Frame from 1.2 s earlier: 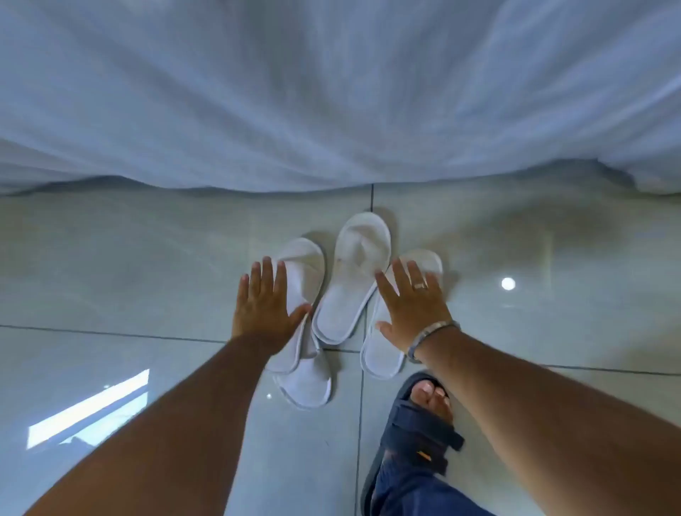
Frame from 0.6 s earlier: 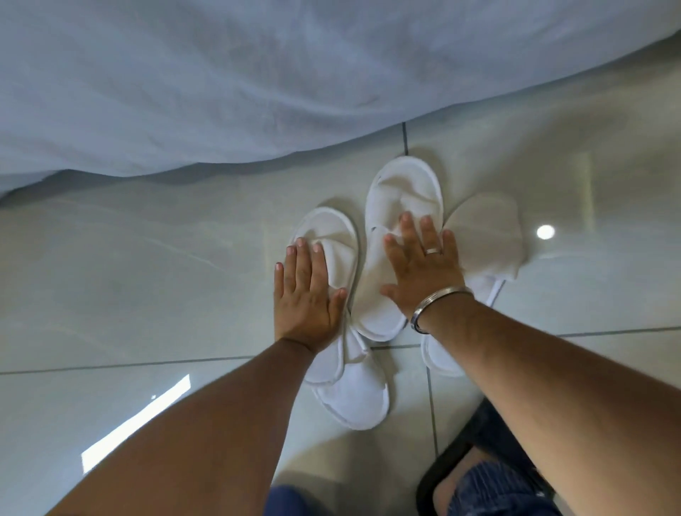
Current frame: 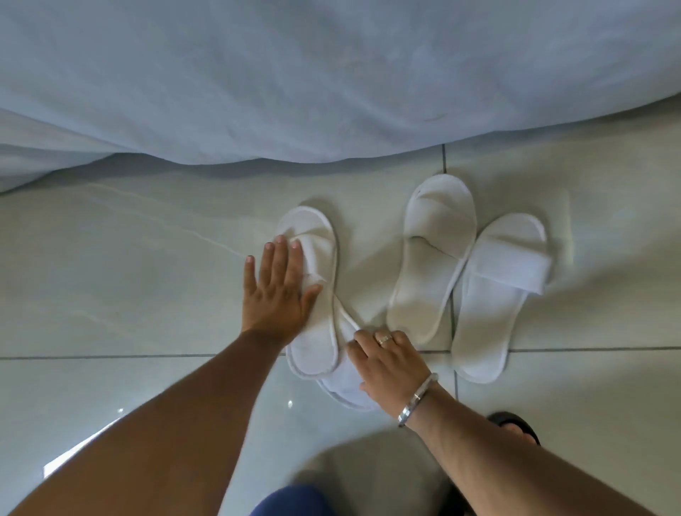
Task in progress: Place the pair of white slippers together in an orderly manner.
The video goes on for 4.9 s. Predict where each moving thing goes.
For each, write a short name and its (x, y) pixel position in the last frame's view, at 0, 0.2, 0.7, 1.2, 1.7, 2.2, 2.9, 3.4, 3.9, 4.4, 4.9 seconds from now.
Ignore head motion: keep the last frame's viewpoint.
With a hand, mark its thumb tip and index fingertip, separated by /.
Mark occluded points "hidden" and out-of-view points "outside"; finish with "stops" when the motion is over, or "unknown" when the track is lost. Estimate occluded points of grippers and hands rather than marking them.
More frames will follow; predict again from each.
white slipper: (309, 289) (266, 286) (219, 301) (226, 306) (227, 305) (230, 301) (224, 290) (222, 257) (218, 288) (176, 260) (171, 276)
white slipper: (347, 351) (315, 329) (306, 302) (292, 260) (322, 257) (306, 294) (277, 289) (277, 297) (264, 286) (219, 279) (208, 272)
left hand: (315, 285)/(289, 248) (268, 282)/(245, 246) (219, 300)/(192, 260) (236, 298)/(204, 265) (232, 317)/(201, 281) (246, 317)/(205, 279) (273, 312)/(218, 299) (244, 310)/(206, 270) (202, 297)/(191, 279) (170, 275)/(141, 254) (163, 291)/(137, 269)
right hand: (372, 390)/(364, 363) (351, 347)/(343, 336) (348, 303)/(347, 290) (269, 281)/(296, 250) (325, 282)/(331, 239) (315, 288)/(348, 247) (283, 252)/(242, 227) (278, 253)/(255, 243) (282, 317)/(268, 276) (225, 323)/(210, 267) (220, 313)/(196, 260)

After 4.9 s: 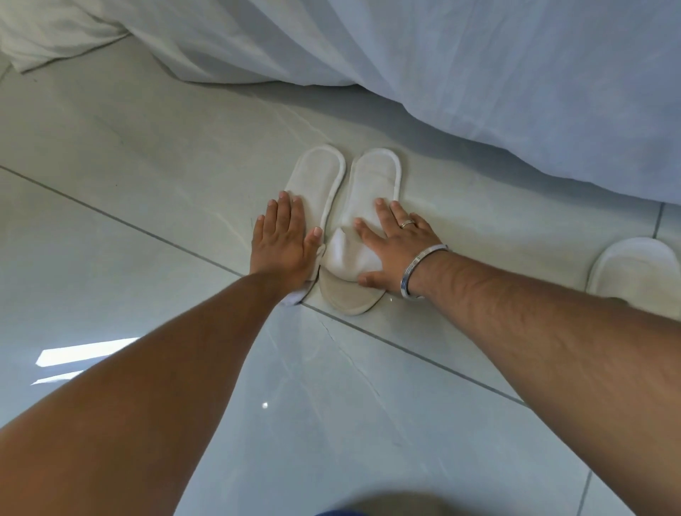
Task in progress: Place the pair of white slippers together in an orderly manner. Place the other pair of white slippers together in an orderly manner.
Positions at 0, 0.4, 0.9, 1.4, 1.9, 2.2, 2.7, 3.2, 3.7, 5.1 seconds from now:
white slipper: (310, 221) (308, 212) (292, 219) (292, 219) hidden hidden hidden hidden hidden hidden
white slipper: (362, 231) (360, 232) (367, 248) (367, 248) hidden hidden hidden hidden hidden hidden
white slipper: (630, 293) (630, 293) (630, 293) (636, 334) outside outside outside outside outside outside
left hand: (313, 229)/(293, 199) (317, 220)/(298, 189) (391, 234)/(357, 186) (636, 353)/(635, 300) outside outside outside outside outside outside
right hand: (358, 275)/(358, 215) (354, 278)/(355, 220) (503, 328)/(512, 255) outside outside outside outside outside outside outside

